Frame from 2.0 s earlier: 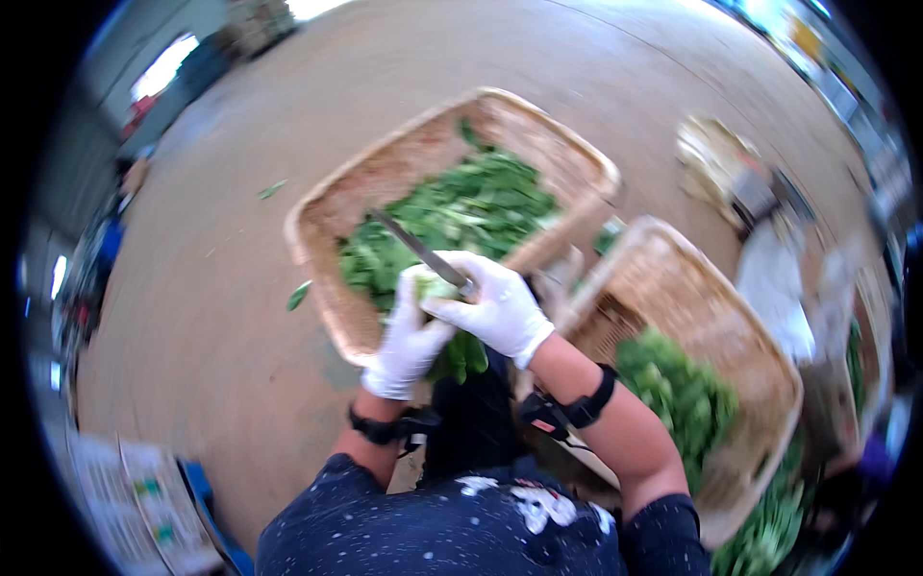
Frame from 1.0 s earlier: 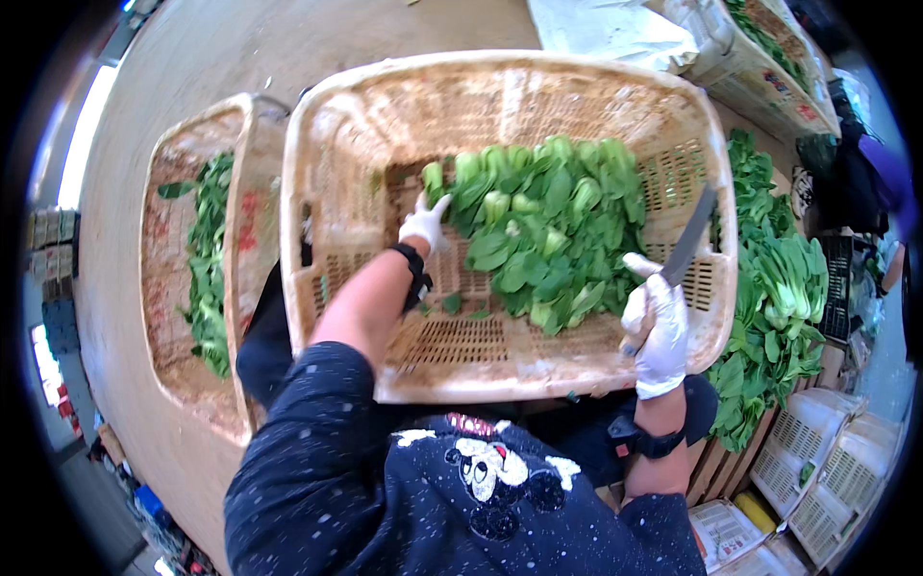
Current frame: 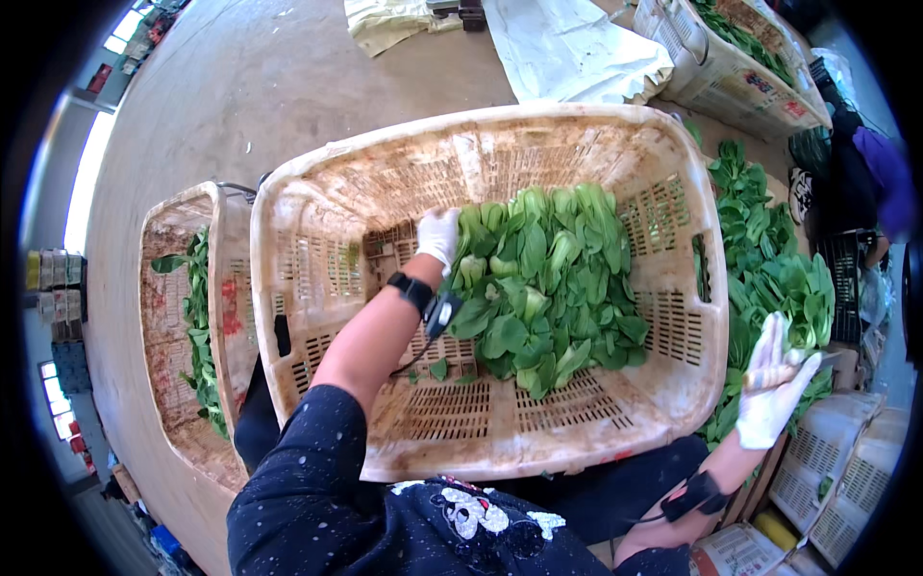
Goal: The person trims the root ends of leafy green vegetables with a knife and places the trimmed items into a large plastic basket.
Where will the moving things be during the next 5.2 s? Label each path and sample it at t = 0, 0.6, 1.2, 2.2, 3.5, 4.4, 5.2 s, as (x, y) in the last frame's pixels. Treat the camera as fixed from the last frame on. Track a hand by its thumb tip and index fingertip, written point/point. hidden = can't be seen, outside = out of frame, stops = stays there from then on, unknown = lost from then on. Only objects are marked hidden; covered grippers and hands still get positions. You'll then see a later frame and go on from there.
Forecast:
knife with wooden handle: (705, 333) (771, 335) (210, 466) hidden (484, 334) (195, 483) (179, 462)
bok choy head: (461, 242) (442, 224) (205, 519) (264, 490) (384, 389) (189, 492) (216, 520)
left hand: (456, 206)/(448, 208) (459, 219)/(429, 207) (238, 460)/(192, 440) (194, 436)/(226, 378) (314, 386)/(360, 362) (213, 458)/(190, 452) (216, 500)/(203, 458)
right hand: (816, 342)/(795, 348) (749, 338)/(738, 326) (238, 456)/(221, 452) (244, 454)/(209, 403) (434, 401)/(453, 340) (198, 456)/(168, 458) (216, 507)/(206, 479)

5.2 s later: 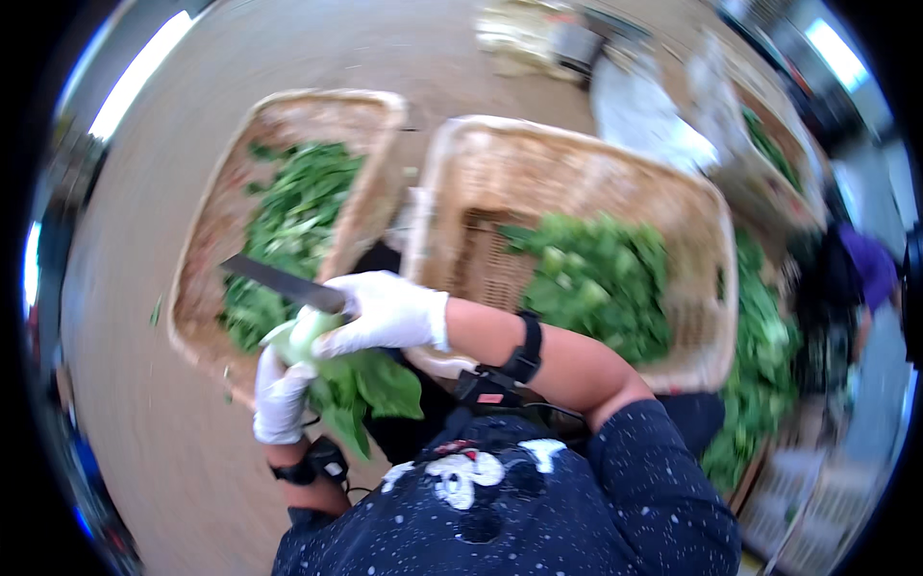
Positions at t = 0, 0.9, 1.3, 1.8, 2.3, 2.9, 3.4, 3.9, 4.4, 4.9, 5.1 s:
knife with wooden handle: (300, 289) (744, 328) (746, 330) (588, 283) (290, 317) (266, 199) (294, 255) (307, 281) (294, 249) (289, 333) (287, 336)
bok choy head: hidden (629, 349) (626, 336) (577, 329) (226, 368) (189, 342) (211, 333) (237, 338) (232, 329) (213, 364) (211, 366)
left hand: (318, 357)/(310, 311) (612, 354)/(621, 349) (595, 335)/(619, 330) (561, 339)/(540, 253) (309, 300)/(271, 275) (263, 306)/(211, 307) (233, 321)/(187, 307) (307, 320)/(288, 302) (343, 330)/(280, 262) (304, 318)/(265, 310) (296, 327)/(255, 319)
right hand: (332, 357)/(316, 327) (752, 326)/(739, 303) (737, 329)/(731, 312) (618, 302)/(608, 270) (330, 302)/(322, 286) (271, 243)/(273, 236) (302, 321)/(270, 250) (326, 322)/(286, 261) (308, 322)/(283, 255) (311, 295)/(265, 285) (312, 294)/(268, 284)

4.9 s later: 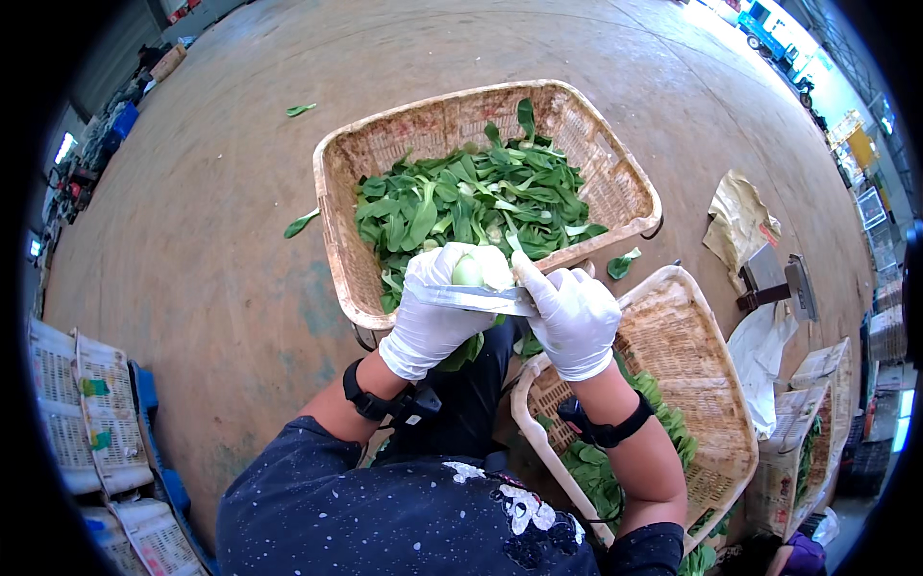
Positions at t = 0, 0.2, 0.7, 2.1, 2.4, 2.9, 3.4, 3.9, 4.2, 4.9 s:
knife with wooden handle: (487, 300) (476, 296) (563, 261) (700, 571) (701, 574) (707, 537) (627, 367) (474, 328) (479, 346) (523, 283)
large bok choy head: hidden hidden hidden (594, 446) (594, 457) (646, 476) (574, 410) (460, 356) (472, 338) (489, 309)
left hand: (505, 300)/(486, 261) (491, 299)/(470, 257) (495, 308)/(474, 260) (613, 445)/(602, 429) (612, 463)/(603, 438) (669, 474)/(684, 438) (589, 436)/(603, 375) (468, 375)/(476, 301) (494, 365)/(486, 299) (480, 312)/(480, 249)
right hand: (529, 293)/(521, 253) (526, 290)/(514, 250) (524, 309)/(550, 257) (696, 571)/(700, 556) (698, 574)/(702, 559) (687, 536)/(705, 524) (603, 424)/(629, 403) (522, 328)/(511, 304) (524, 334)/(516, 311) (496, 325)/(522, 276)

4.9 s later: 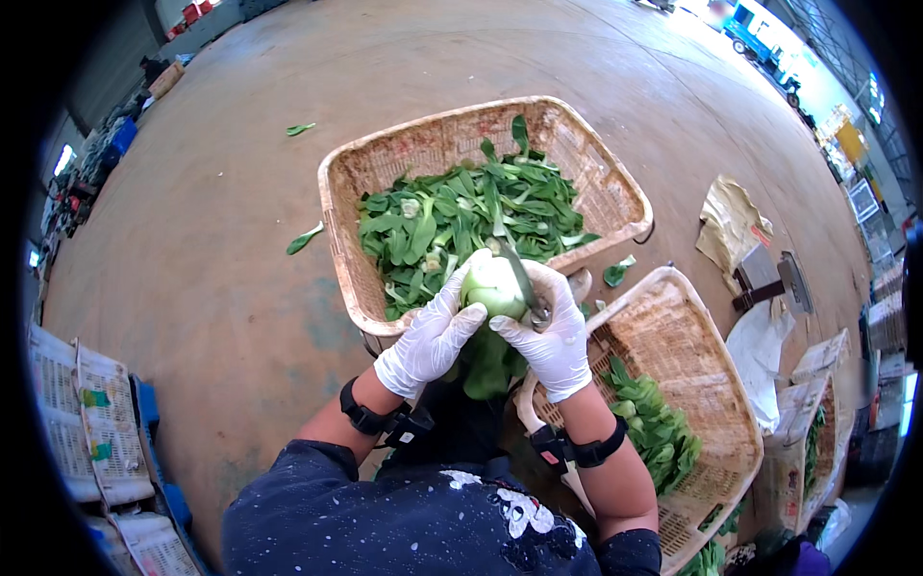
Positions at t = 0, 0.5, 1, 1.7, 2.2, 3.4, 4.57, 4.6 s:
knife with wooden handle: (525, 284) (693, 365) (749, 520) (716, 572) (720, 541) (719, 515) (660, 416) (713, 421)
large bok choy head: (493, 310) (616, 452) (663, 536) (729, 545) (729, 545) hidden hidden hidden
small bok choy head: hidden hidden hidden (602, 404) (615, 426) (664, 426) (631, 409) (648, 426)
left hand: (486, 310)/(483, 252) (477, 220)/(435, 166) (675, 478)/(679, 470) (608, 412)/(598, 399) (615, 407)/(615, 401) (672, 408)/(678, 394) (606, 435)/(638, 358) (619, 452)/(660, 368)
right hand: (501, 323)/(524, 277) (656, 395)/(618, 365) (724, 530)/(723, 495) (717, 571)/(721, 553) (715, 533)/(716, 521) (703, 511)/(710, 498) (646, 431)/(665, 405) (671, 447)/(685, 426)

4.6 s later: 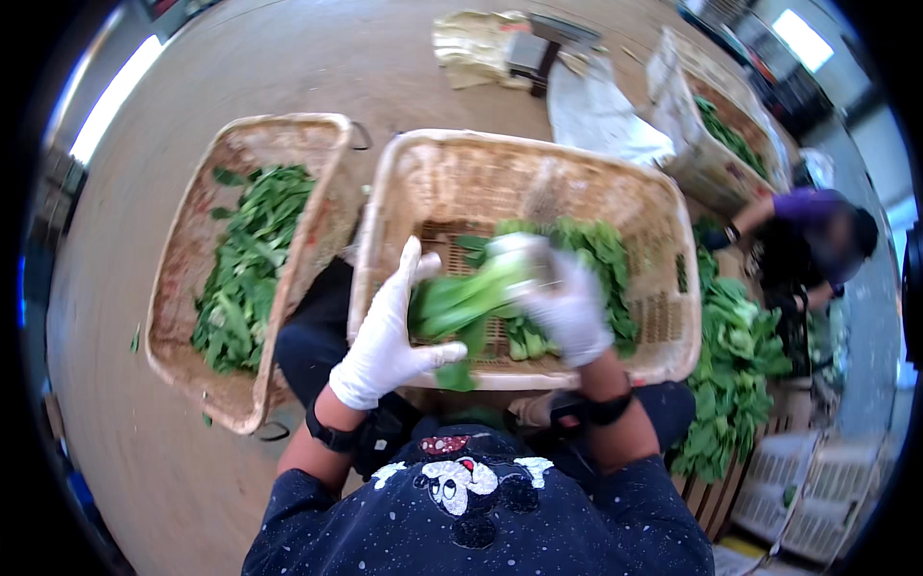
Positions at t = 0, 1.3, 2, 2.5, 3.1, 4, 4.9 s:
knife with wooden handle: (541, 223) (726, 327) (706, 299) (548, 238) (245, 361) (196, 284) (178, 232)
bok choy head: hidden (498, 244) (340, 212) (238, 338) (237, 362) (215, 340) (199, 365)
left hand: (460, 350)/(414, 246) (508, 248)/(487, 241) (308, 223)/(295, 190) (204, 336)/(194, 314) (263, 352)/(233, 321) (213, 349)/(189, 311) (196, 345)/(165, 332)
right hand: (519, 289)/(518, 254) (716, 329)/(705, 317) (687, 304)/(680, 293) (543, 278)/(535, 254) (264, 331)/(243, 321) (214, 333)/(199, 296) (195, 245)/(175, 211)

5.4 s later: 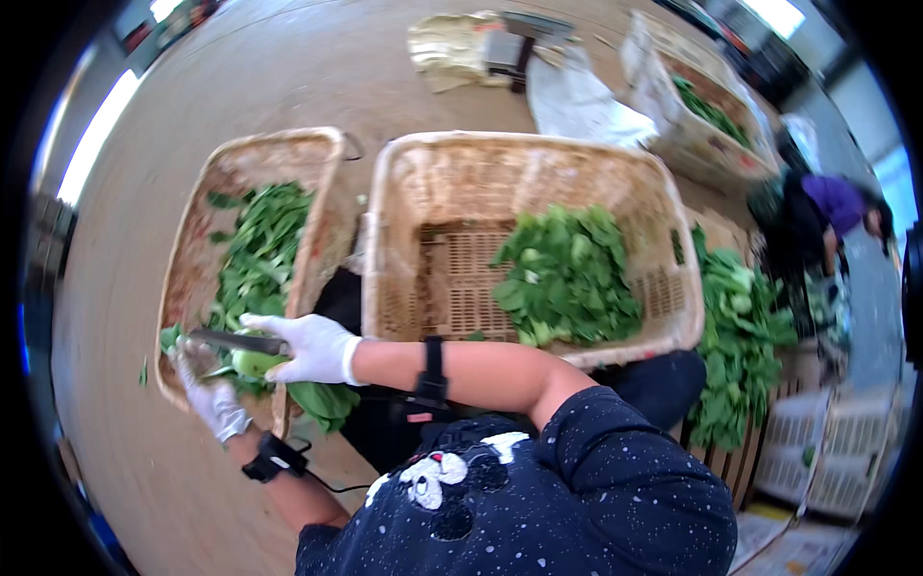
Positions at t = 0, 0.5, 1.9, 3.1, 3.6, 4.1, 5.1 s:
knife with wooden handle: (245, 343) (802, 301) (576, 257) (242, 221) (424, 236) (551, 258) hidden
bok choy head: (286, 374) (758, 316) hidden hidden hidden hidden hidden
bok choy head: hidden hidden (533, 336) (247, 383) (404, 362) (519, 344) (757, 316)
left hand: (182, 355)/(180, 339) (409, 189)/(418, 164) (506, 311)/(523, 261) (261, 372)/(217, 371) (221, 363)/(220, 356) (523, 296)/(524, 274) (392, 208)/(396, 194)
right hand: (276, 373)/(253, 313) (784, 290)/(791, 292) (545, 330)/(535, 266) (265, 232)/(276, 230) (423, 281)/(362, 286) (534, 297)/(531, 259) (791, 282)/(788, 281)

